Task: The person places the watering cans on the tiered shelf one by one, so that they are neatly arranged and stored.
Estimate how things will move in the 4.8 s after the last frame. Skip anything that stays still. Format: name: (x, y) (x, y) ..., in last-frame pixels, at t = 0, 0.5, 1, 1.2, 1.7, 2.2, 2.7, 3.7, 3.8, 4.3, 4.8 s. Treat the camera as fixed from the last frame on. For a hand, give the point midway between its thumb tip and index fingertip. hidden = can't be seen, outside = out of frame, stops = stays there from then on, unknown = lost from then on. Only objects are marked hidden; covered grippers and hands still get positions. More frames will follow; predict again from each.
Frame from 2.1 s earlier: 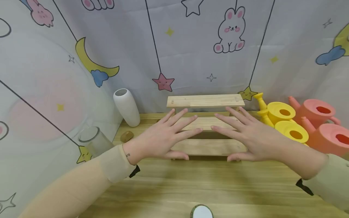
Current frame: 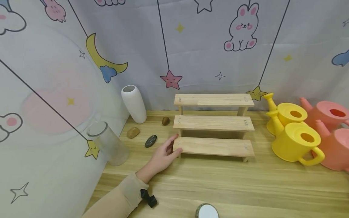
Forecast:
pink watering can: (336, 149) (323, 124) (312, 103) (271, 97) (220, 91) (206, 88) (197, 86) (192, 85) stops

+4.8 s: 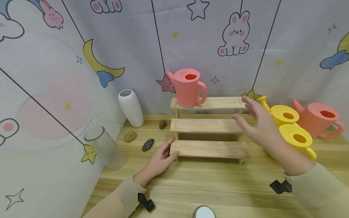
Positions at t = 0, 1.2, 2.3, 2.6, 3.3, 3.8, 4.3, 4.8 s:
yellow watering can: (296, 137) (296, 137) (288, 143) (288, 146) (285, 116) (255, 98) (236, 92) (230, 88)
right hand: (236, 106) (309, 141) (304, 155) (305, 156) (302, 128) (273, 109) (252, 99) (245, 93)

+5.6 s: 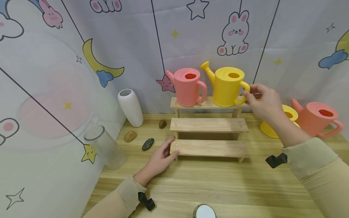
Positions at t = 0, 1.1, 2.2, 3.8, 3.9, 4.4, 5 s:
pink watering can: (316, 119) (316, 119) (316, 119) (322, 95) (318, 93) (258, 101) (199, 116)
right hand: (243, 91) (299, 101) (340, 119) (327, 113) (320, 115) (264, 126) (213, 131)

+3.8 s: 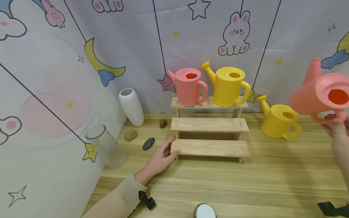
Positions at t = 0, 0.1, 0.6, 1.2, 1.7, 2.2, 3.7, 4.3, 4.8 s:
pink watering can: (323, 95) (318, 93) (259, 100) (200, 115) (193, 115) stops
right hand: (328, 113) (321, 115) (264, 125) (213, 130) (205, 123) (205, 120) (258, 113) (288, 114) (296, 121)

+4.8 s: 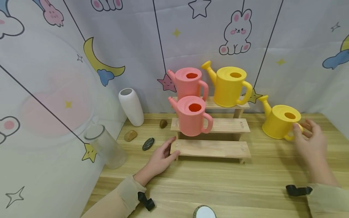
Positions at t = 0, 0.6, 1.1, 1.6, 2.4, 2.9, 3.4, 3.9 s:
yellow watering can: (281, 122) (281, 122) (282, 123) (288, 109) (284, 103) (250, 115) (242, 118) hidden
right hand: (298, 121) (291, 128) (289, 129) (293, 119) (293, 119) (263, 127) (254, 128) unknown

